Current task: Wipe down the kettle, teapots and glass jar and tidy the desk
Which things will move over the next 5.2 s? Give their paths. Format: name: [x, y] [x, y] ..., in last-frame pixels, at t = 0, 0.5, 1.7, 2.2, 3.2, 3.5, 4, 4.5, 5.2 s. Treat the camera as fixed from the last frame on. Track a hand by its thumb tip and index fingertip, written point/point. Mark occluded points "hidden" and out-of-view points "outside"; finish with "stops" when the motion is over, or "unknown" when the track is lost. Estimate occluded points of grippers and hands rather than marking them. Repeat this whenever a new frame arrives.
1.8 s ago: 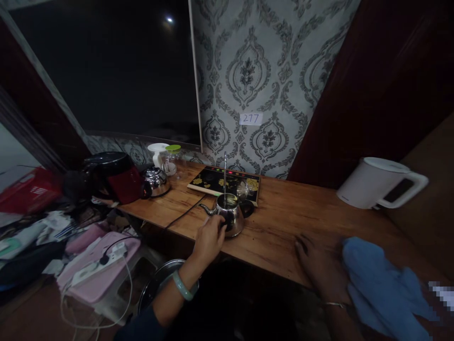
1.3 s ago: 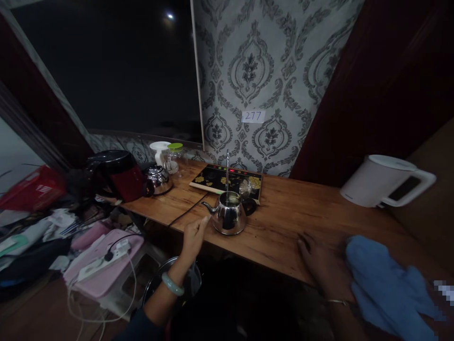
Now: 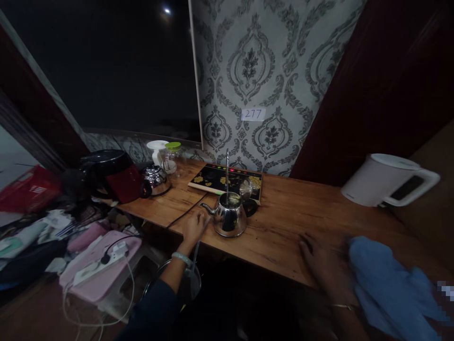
left hand: [202, 215]/[202, 219] [201, 213]/[199, 223] [198, 212]/[196, 227] [198, 213]/[199, 222] [197, 213]/[199, 225] [198, 214]/[200, 217] stops

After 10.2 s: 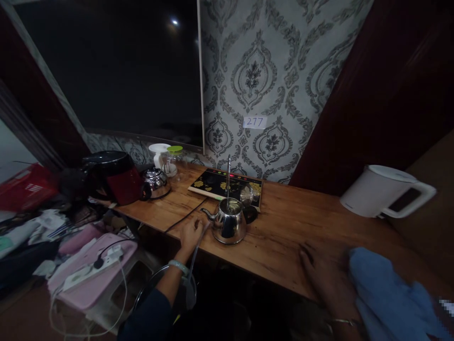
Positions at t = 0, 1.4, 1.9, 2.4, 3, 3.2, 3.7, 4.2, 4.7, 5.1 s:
stainless steel teapot with black handle: [230, 222] [230, 222] [230, 222] [230, 222] [230, 222] [230, 222] [229, 221] [231, 221] [231, 222] [243, 229]

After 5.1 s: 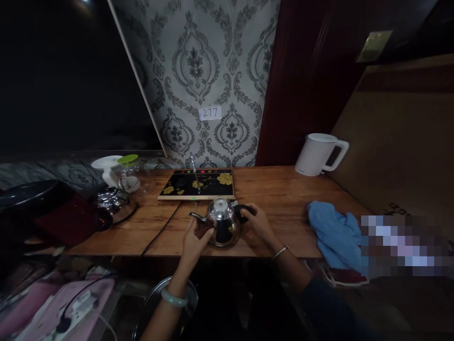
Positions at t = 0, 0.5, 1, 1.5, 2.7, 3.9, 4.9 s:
stainless steel teapot with black handle: [223, 224] [244, 222] [251, 219] [247, 216] [249, 212] [247, 215] [251, 215]
blue cleaning cloth: [337, 237] [337, 237] [337, 237] [337, 237] [255, 228] [228, 205] [253, 247]
left hand: [214, 230]/[208, 221] [240, 227]/[230, 211] [239, 216]/[239, 207] [236, 214]/[235, 209] [245, 222]/[242, 235] [232, 194]/[235, 194] [264, 264]/[262, 244]
right hand: [240, 209]/[242, 210] [266, 217]/[267, 219] [264, 238]/[263, 229] [246, 246]/[244, 225] [266, 221]/[264, 210] [250, 208]/[250, 194] [260, 279]/[264, 243]

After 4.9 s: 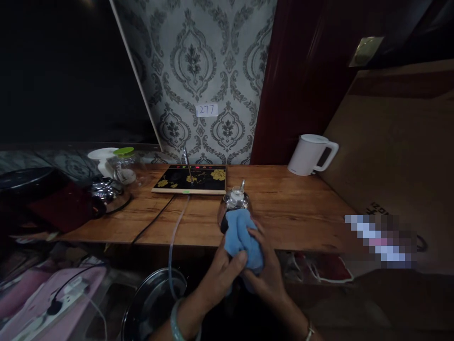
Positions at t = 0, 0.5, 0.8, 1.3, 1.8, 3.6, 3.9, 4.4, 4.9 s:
stainless steel teapot with black handle: [236, 206] [233, 205] [237, 211] [234, 205] [236, 212] hidden [236, 215] stops
blue cleaning cloth: [242, 241] [246, 205] [254, 222] [245, 220] [231, 281] [192, 224] [191, 240] [162, 229] [177, 219]
left hand: [241, 248]/[244, 233] [231, 218]/[229, 203] [231, 218]/[228, 202] [231, 223]/[229, 208] [230, 277]/[215, 237] [207, 220]/[207, 209] [202, 235]/[207, 225] [177, 221]/[175, 213] [173, 215]/[171, 213]
right hand: [240, 264]/[246, 232] [244, 207]/[249, 193] [254, 219]/[256, 211] [246, 238]/[243, 221] [239, 280]/[230, 247] unknown

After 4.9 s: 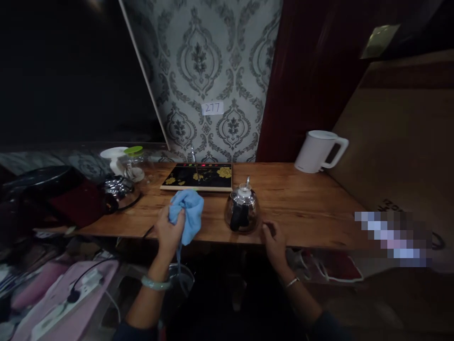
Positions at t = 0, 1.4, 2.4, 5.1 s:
stainless steel teapot with black handle: [243, 211] [264, 205] [306, 181] [338, 179]
blue cleaning cloth: [187, 213] [202, 215] [206, 208] [204, 219]
left hand: [182, 210]/[180, 208] [215, 214]/[211, 205] [214, 216]/[211, 207] [217, 222]/[212, 208]
right hand: [263, 225]/[261, 223] [278, 206]/[274, 213] [324, 177]/[318, 184] [330, 198]/[334, 197]

